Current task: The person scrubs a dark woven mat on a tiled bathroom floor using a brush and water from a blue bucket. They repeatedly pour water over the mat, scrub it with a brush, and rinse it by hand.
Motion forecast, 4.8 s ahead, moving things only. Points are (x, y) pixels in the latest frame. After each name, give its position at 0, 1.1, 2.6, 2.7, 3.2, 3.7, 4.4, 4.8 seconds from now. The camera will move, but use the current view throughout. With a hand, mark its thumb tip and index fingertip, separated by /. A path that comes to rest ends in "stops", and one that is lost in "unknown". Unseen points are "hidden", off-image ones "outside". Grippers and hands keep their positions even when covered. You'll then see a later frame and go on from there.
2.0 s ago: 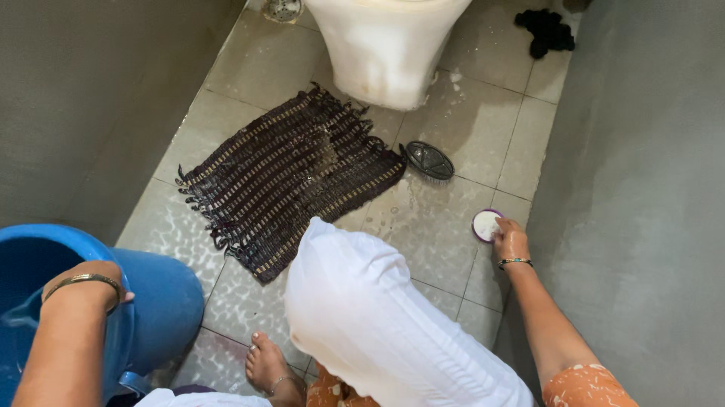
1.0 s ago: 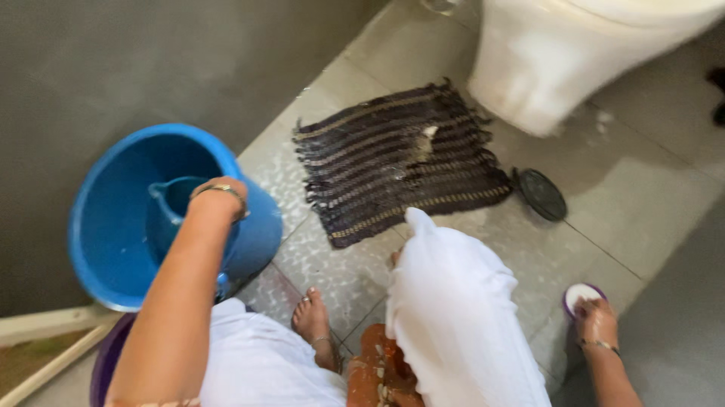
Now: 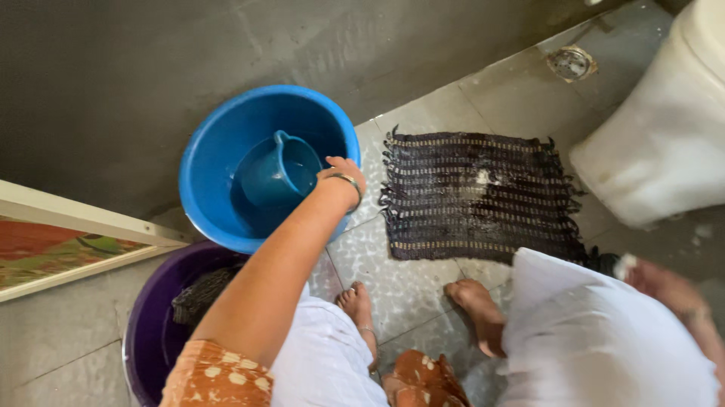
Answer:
blue plastic mug with spout: (279, 172) (279, 172) (267, 167) (275, 171) (280, 150) (353, 73) (459, 153) (474, 149)
left hand: (349, 198)/(347, 171) (348, 205)/(353, 174) (300, 187)/(299, 178) (309, 189)/(310, 186) (278, 165)/(278, 162) (342, 118)/(355, 111) (495, 180)/(487, 173) (482, 155)/(474, 159)
right hand: (655, 237)/(631, 238) (534, 99)/(529, 97) (564, 180)/(560, 170) (567, 182)/(564, 171) (570, 179)/(568, 173) (562, 167)/(553, 166) (507, 175)/(506, 168) (506, 164)/(502, 153)

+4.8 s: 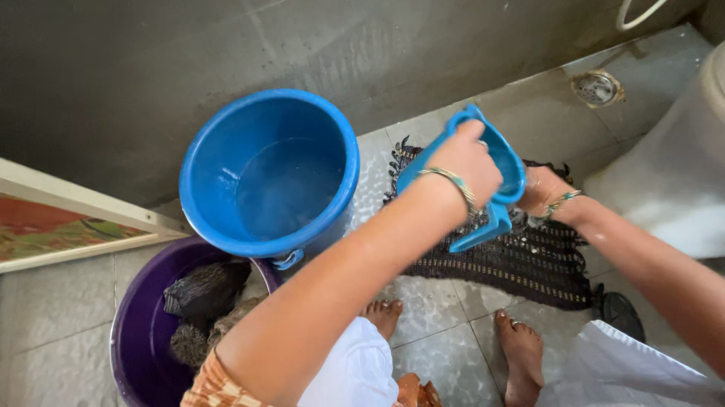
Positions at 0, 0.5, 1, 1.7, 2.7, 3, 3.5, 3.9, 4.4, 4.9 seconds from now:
blue plastic mug with spout: (470, 175) (408, 127) (367, 144) stops
dark striped woven mat: (493, 235) (493, 235) (483, 221) (489, 221) (491, 219) (491, 223) (493, 221) (488, 224) (490, 221) (486, 217)
left hand: (476, 184)/(468, 186) (409, 152)/(417, 146) (375, 169)/(377, 160) (413, 243)/(408, 195) (406, 248)/(405, 197) (408, 247)/(406, 197) (393, 231)/(388, 197) (391, 232)/(386, 202) (407, 257)/(398, 250) (389, 262)/(396, 242)
right hand: (509, 192)/(506, 180) (547, 210)/(526, 203) (520, 240)/(547, 224) (511, 230)/(538, 213) (514, 190)/(539, 175) (476, 242)/(501, 228) (414, 204)/(420, 182) (464, 274)/(470, 253) (512, 265)/(533, 251) (412, 264)/(429, 240)

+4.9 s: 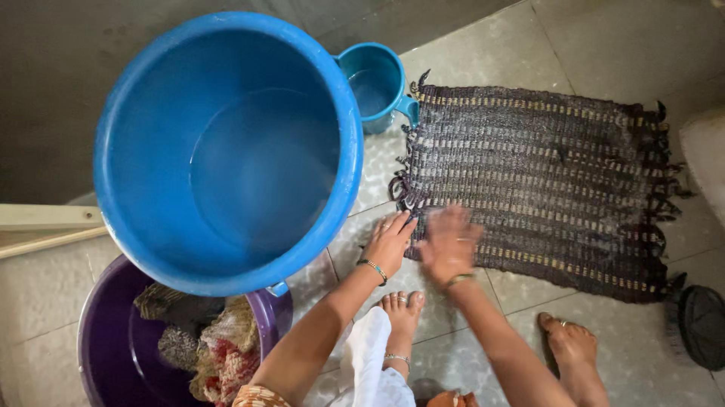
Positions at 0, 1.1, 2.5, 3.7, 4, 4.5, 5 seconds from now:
blue plastic mug with spout: (370, 86) (370, 86) (370, 86) (431, 107) (479, 139) (388, 86) (375, 98)
left hand: (403, 243)/(411, 219) (416, 251)/(437, 197) (418, 252)/(413, 183) (424, 148)/(421, 136) (467, 170)/(461, 164) (402, 117)/(392, 115) (496, 250)/(495, 210)
right hand: (430, 244)/(454, 213) (584, 229)/(599, 219) (430, 227)/(425, 197) (569, 239)/(597, 233) (539, 182)/(526, 174) (453, 218)/(454, 220) (505, 242)/(521, 208)

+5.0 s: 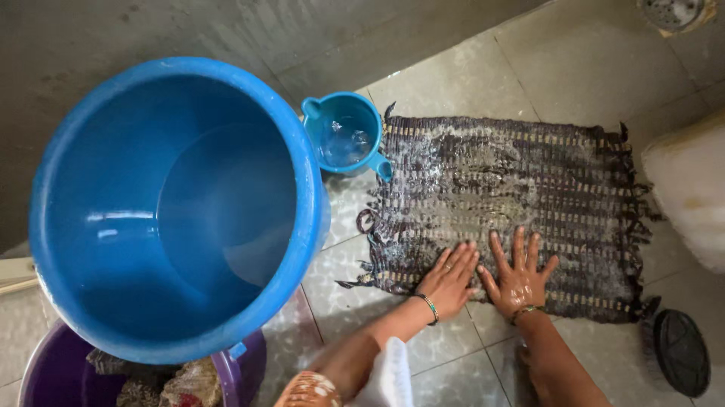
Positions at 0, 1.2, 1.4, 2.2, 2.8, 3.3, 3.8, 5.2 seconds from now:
left hand: (471, 277)/(468, 237) (434, 274)/(460, 243) (467, 237)/(482, 206) (546, 181)/(534, 145) (498, 153)/(477, 125) (566, 174)/(570, 151) (506, 230)/(522, 207) (480, 224)/(470, 186)
right hand: (480, 267)/(494, 233) (475, 268)/(492, 233) (474, 266)/(490, 234) (479, 268)/(493, 237) (481, 263)/(497, 228) (483, 267)/(498, 235) (508, 258)/(526, 244) (523, 208)/(538, 179)

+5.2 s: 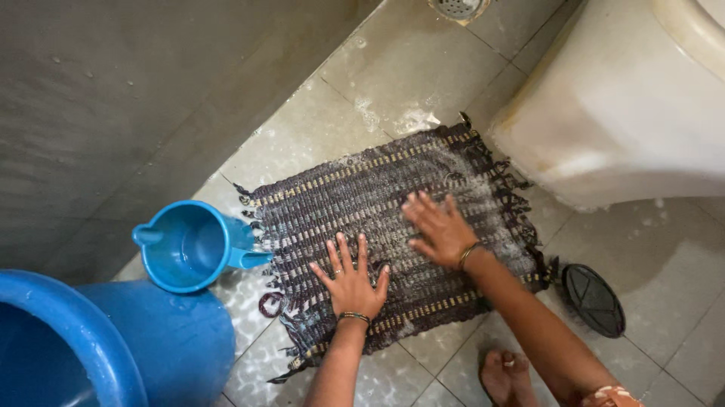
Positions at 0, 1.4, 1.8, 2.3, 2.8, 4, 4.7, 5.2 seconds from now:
left hand: (385, 266)/(358, 235) (384, 267)/(358, 235) (383, 267)/(356, 235) (380, 269)/(346, 241) (368, 271)/(345, 240) (367, 274)/(345, 241) (369, 270)/(347, 238) (447, 287)/(438, 251)
right hand: (419, 230)/(420, 195) (372, 234)/(364, 198) (409, 171)/(427, 139) (374, 229)/(366, 200) (372, 236)/(368, 207) (468, 215)/(505, 202) (471, 245)/(491, 219) (473, 255)/(496, 230)

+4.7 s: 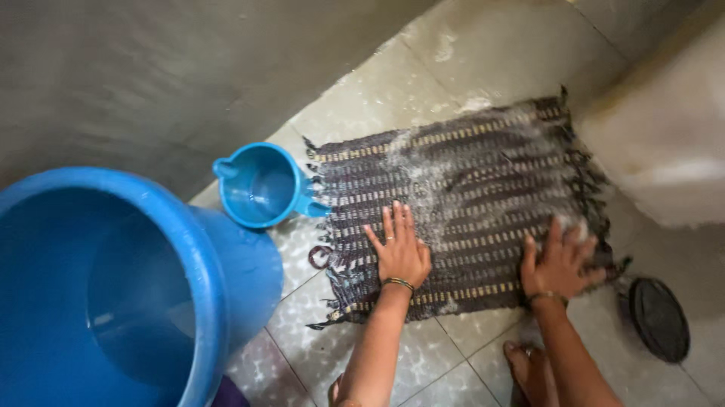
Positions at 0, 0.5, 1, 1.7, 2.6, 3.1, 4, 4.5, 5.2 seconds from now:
left hand: (418, 243)/(402, 207) (496, 276)/(494, 238) (429, 281)/(405, 257) (394, 267)/(370, 246) (434, 226)/(421, 196) (397, 209)/(390, 177) (451, 269)/(447, 230) (297, 207)/(300, 200) (378, 249)/(389, 245)
right hand: (529, 240)/(557, 218) (531, 250)/(560, 230) (530, 254)/(559, 234) (531, 252)/(561, 234) (530, 254)/(559, 235) (522, 252)/(560, 231) (513, 224)/(553, 194) (461, 263)/(482, 235) (459, 263)/(479, 238)

